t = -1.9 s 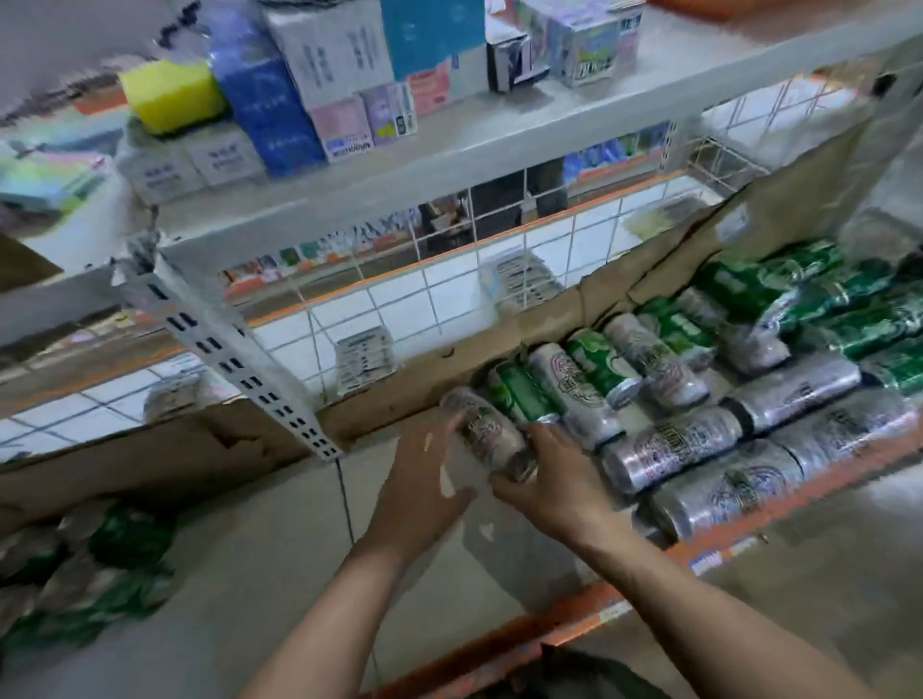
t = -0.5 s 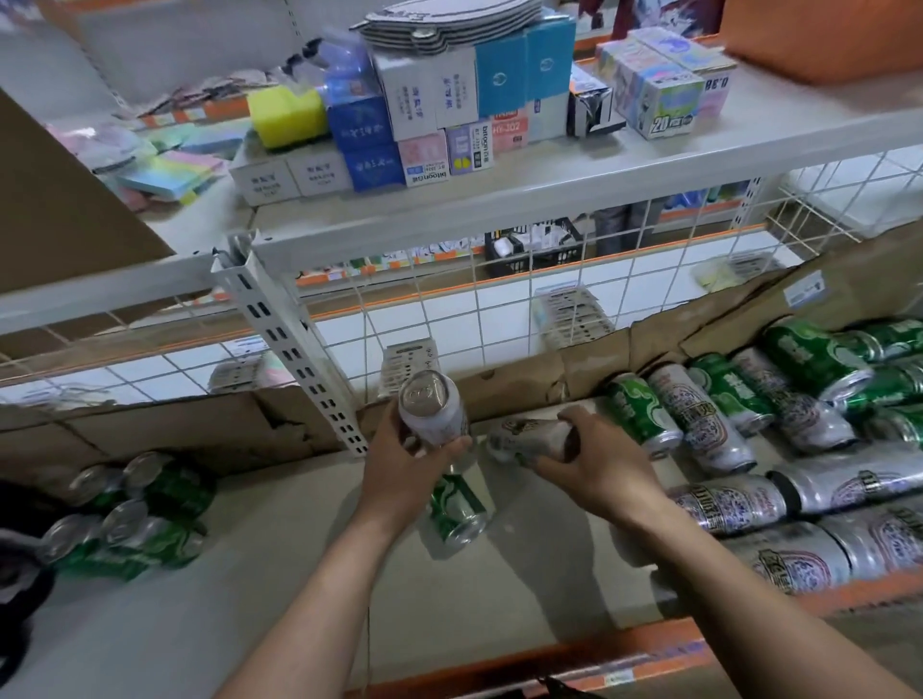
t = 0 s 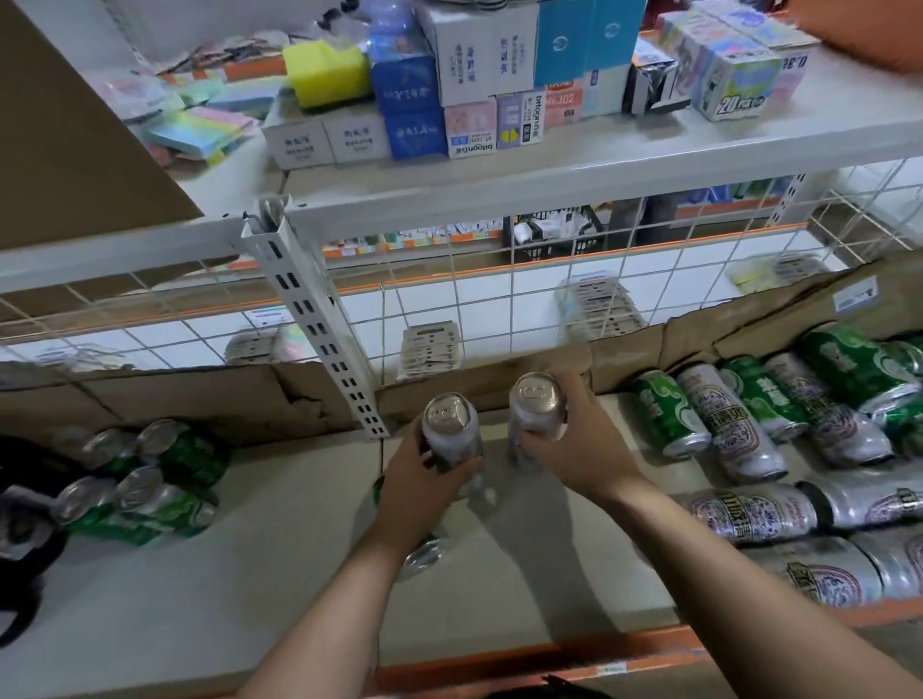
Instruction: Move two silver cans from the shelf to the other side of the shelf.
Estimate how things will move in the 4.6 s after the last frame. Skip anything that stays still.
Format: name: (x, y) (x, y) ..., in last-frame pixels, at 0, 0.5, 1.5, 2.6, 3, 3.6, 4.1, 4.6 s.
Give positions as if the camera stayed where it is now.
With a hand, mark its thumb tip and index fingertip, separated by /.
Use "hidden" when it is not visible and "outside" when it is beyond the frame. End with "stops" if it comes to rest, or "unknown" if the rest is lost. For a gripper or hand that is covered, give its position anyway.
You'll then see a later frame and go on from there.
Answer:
silver beer can: (453, 434) (447, 404) (413, 400) stops
silver beer can: (535, 414) (504, 404) (464, 397) stops
green soda can: (418, 545) (418, 545) (418, 545) (418, 545) (418, 545) (418, 545) (413, 517) (470, 479)
green soda can: (671, 414) (671, 414) (671, 414) (609, 433) (612, 394) (578, 432) (567, 440) (566, 439)
left hand: (479, 469)/(450, 420) (472, 439)/(447, 387) (431, 433)/(397, 402) (562, 445)/(556, 422) (561, 425)/(559, 414) (534, 454)/(535, 440) (429, 478)/(358, 498) (498, 510)/(463, 461)
right hand: (521, 431)/(536, 385) (490, 455)/(499, 412) (477, 455)/(505, 411) (596, 453)/(602, 397) (612, 419)/(645, 393) (559, 473)/(580, 419) (543, 486)/(569, 421) (542, 478)/(562, 427)

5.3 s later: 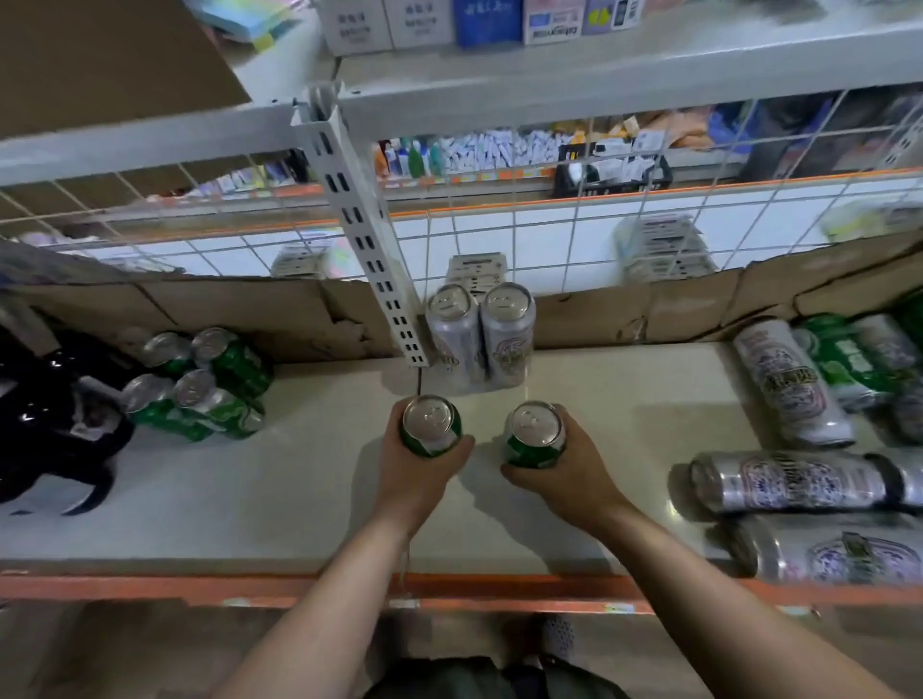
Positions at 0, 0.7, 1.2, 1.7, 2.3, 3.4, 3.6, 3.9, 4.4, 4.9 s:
green soda can: (431, 428) (109, 494) (146, 472) (139, 452) stops
green soda can: (534, 435) (173, 490) (193, 474) (202, 455) stops
silver beer can: (786, 481) (786, 481) (786, 481) (786, 481) (786, 481) (795, 465) (733, 436) (661, 439) stops
silver beer can: (834, 549) (834, 549) (834, 549) (834, 549) (834, 549) (806, 531) (792, 490) (726, 473) (727, 470) (819, 458)
left hand: (471, 447)/(442, 414) (151, 514)/(110, 482) (148, 511)/(138, 459) (123, 490)/(100, 433) (378, 462)/(389, 398) (827, 505)/(792, 456) (739, 493)/(731, 432) (688, 496)/(676, 419) (685, 507)/(678, 423) (695, 497)/(673, 427)
right hand: (509, 473)/(523, 421) (132, 524)/(175, 474) (167, 511)/(204, 457) (159, 497)/(239, 413) (491, 499)/(558, 449) (868, 527)/outside (802, 515)/(887, 497) (724, 525)/(783, 473) (729, 544)/(765, 495) (816, 497)/(891, 437)

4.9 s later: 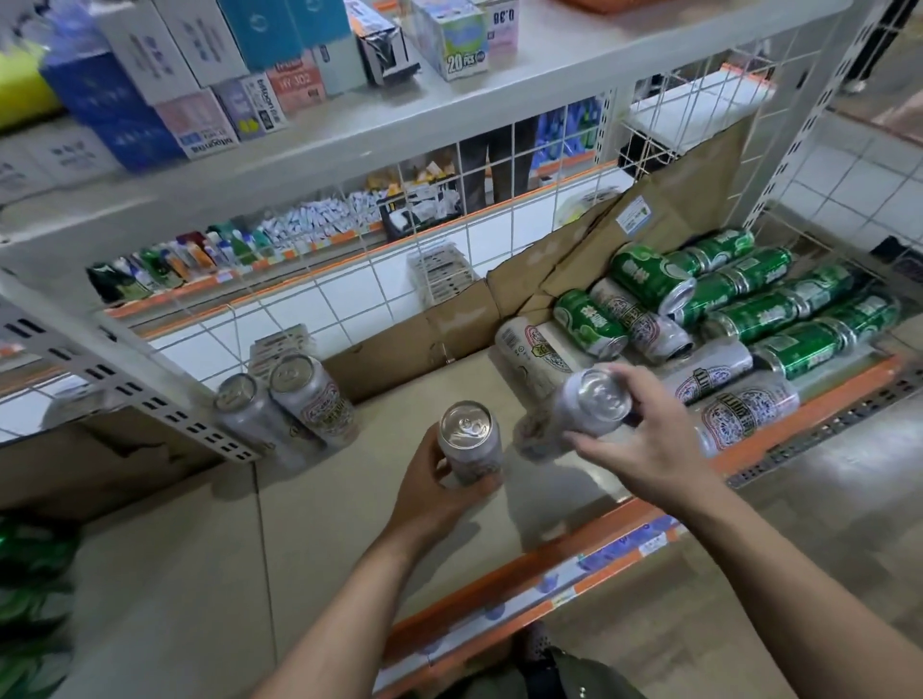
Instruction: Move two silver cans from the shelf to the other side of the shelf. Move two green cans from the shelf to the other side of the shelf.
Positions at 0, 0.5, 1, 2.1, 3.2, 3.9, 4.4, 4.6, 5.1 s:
silver beer can: (470, 441) (471, 446) (342, 501) (264, 455) (257, 460) stops
silver beer can: (577, 409) (543, 435) (408, 467) (328, 431) (322, 437) stops
green soda can: (652, 278) (652, 278) (652, 278) (652, 278) (652, 278) (645, 272) (490, 325) (471, 353) (467, 373)
left hand: (500, 483)/(471, 429) (498, 489)/(468, 437) (390, 538)/(356, 494) (313, 490)/(274, 451) (551, 395)/(531, 347) (606, 304)/(577, 279) (522, 329)/(488, 297) (506, 365)/(471, 329) (502, 388)/(469, 351)
right hand: (566, 445)/(589, 380) (516, 483)/(527, 427) (403, 528)/(399, 472) (330, 482)/(323, 458) (637, 367)/(672, 326) (651, 294)/(671, 276) (568, 330)/(572, 301) (587, 347)/(594, 318) (592, 359)/(605, 320)

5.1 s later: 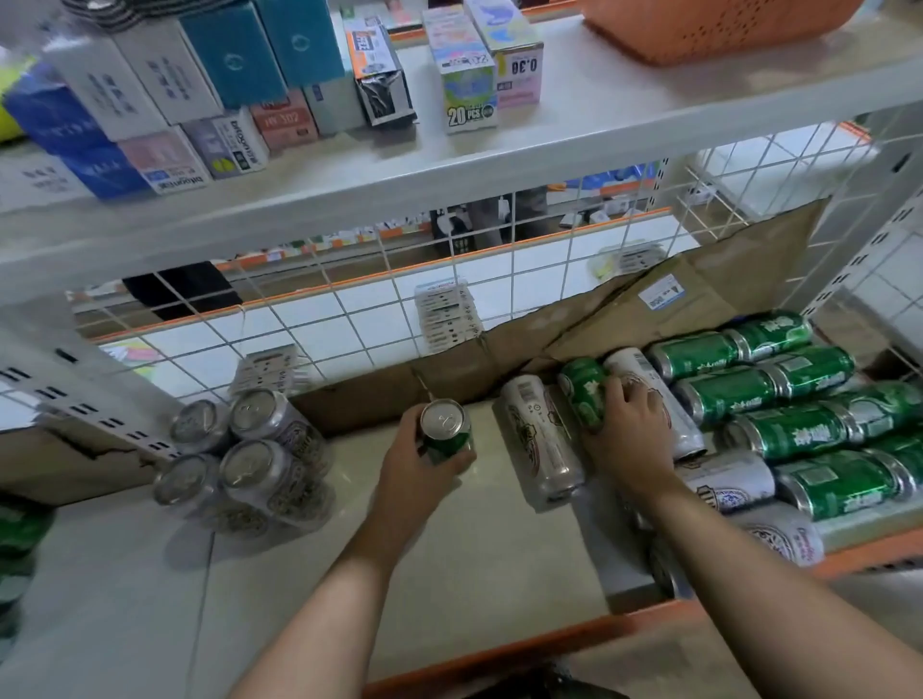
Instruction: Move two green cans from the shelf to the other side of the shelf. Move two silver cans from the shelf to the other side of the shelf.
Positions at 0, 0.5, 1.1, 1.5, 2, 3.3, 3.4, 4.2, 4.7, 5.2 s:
green soda can: (444, 432) (405, 424) (404, 424) (407, 421) (375, 528) outside outside outside hidden hidden
green soda can: (587, 392) (519, 393) (477, 425) (486, 423) (469, 507) outside outside stops
left hand: (473, 462)/(446, 414) (419, 464)/(379, 413) (422, 471)/(384, 421) (439, 448)/(406, 409) (410, 561)/(379, 521) outside outside outside (638, 498)/(612, 443) (766, 490)/(745, 439)
right hand: (587, 441)/(610, 400) (508, 405)/(527, 354) (454, 453)/(465, 387) (461, 468)/(473, 422) (421, 557)/(445, 506) outside outside (86, 683)/(153, 578) (733, 509)/(759, 462) (826, 497)/(901, 496)

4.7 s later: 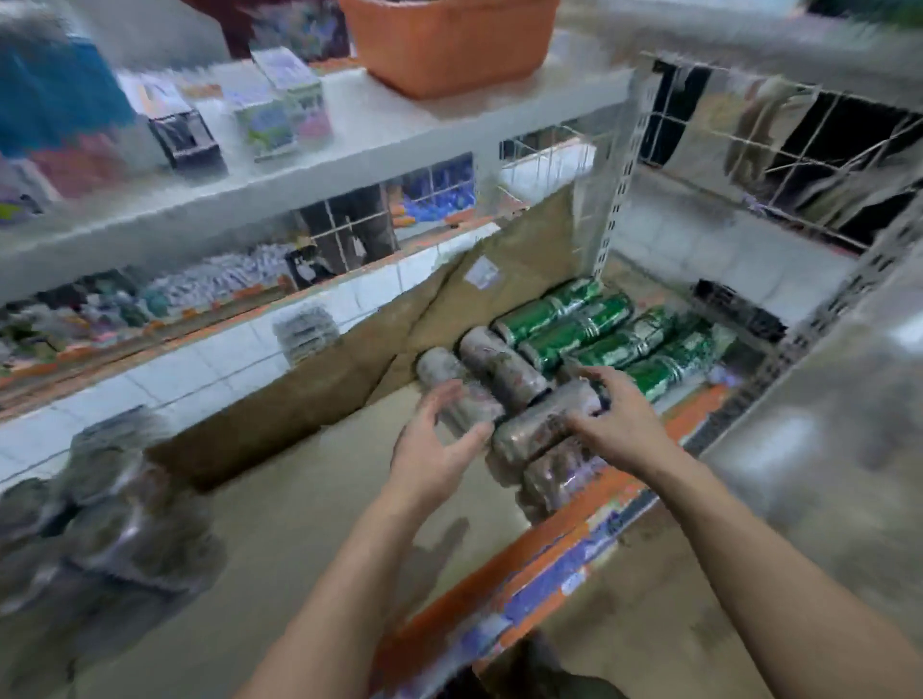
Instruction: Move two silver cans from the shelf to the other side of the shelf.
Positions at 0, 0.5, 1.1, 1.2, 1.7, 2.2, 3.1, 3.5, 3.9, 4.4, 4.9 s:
silver beer can: (565, 470) (565, 470) (583, 458) (590, 452) (624, 410) (579, 292) (350, 440) (336, 441) stops
silver beer can: (545, 422) (570, 404) (565, 411) (561, 410) (552, 417) (540, 423) (540, 423) (540, 423) (521, 437) (291, 522) (271, 527)
left hand: (493, 429)/(467, 396) (590, 402)/(570, 370) (566, 431)/(546, 397) (562, 431)/(542, 393) (562, 440)/(541, 401) (437, 360)/(429, 354) (273, 506)/(258, 489) (321, 459)/(304, 443) (334, 475)/(311, 454) (285, 583)/(261, 513) (279, 585)/(246, 521)
right hand: (567, 419)/(578, 380) (630, 395)/(676, 382) (601, 419)/(620, 447) (602, 420)/(621, 443) (607, 395)/(639, 377) (616, 317)/(589, 315) (369, 503)/(365, 458) (440, 455)/(440, 410) (493, 483)/(479, 431) (292, 558)/(292, 505) (271, 545)/(298, 475)

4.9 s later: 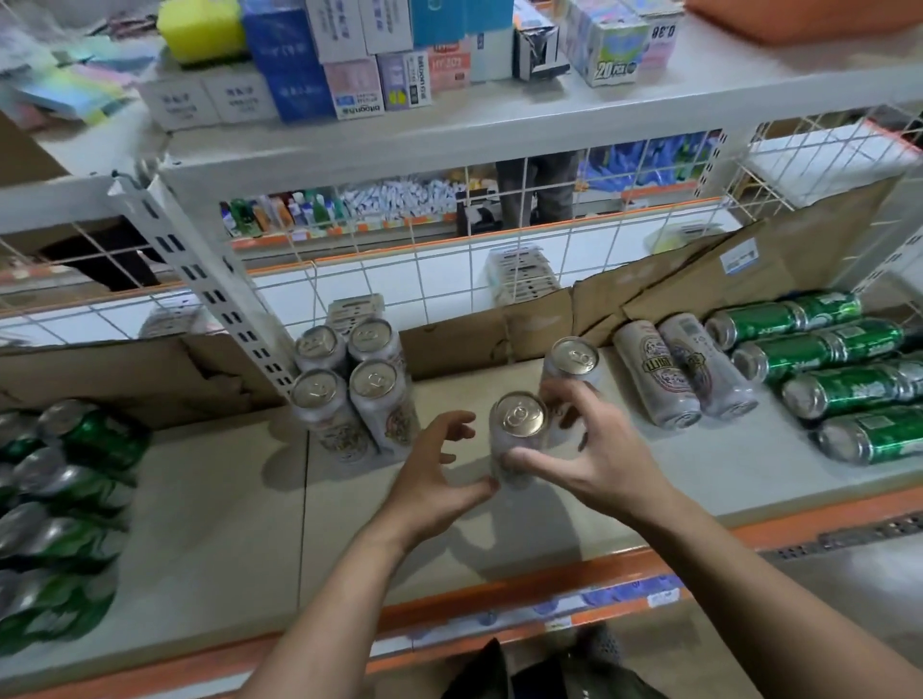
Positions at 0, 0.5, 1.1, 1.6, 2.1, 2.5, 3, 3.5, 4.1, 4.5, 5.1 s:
silver beer can: (571, 375) (570, 379) (535, 406) (406, 472) (397, 451) (387, 455) stops
silver beer can: (519, 432) (513, 433) (447, 453) (333, 490) (335, 461) (318, 456) stops
silver beer can: (656, 373) (656, 373) (656, 373) (656, 373) (656, 373) (656, 373) (656, 373) (656, 366) (649, 364) (658, 370) (631, 390)
silver beer can: (707, 366) (707, 366) (707, 366) (707, 366) (707, 366) (707, 366) (707, 366) (706, 365) (765, 348) (768, 354) (766, 383)
left hand: (500, 483)/(477, 419) (542, 471)/(515, 427) (486, 486)/(461, 463) (373, 534)/(342, 496) (360, 506)/(325, 456) (326, 488)/(283, 431) (599, 420)/(589, 367) (727, 401)/(675, 368) (709, 345)/(673, 320) (722, 356)/(691, 329) (704, 415)/(658, 380)
right hand: (518, 448)/(540, 397) (549, 423)/(563, 370) (518, 457)/(526, 402) (383, 531)/(397, 475) (381, 500)/(395, 459) (382, 512)/(422, 419) (670, 413)/(698, 366) (747, 398)/(760, 377) (770, 356)/(793, 312) (770, 367)/(794, 318) (745, 414)/(772, 372)

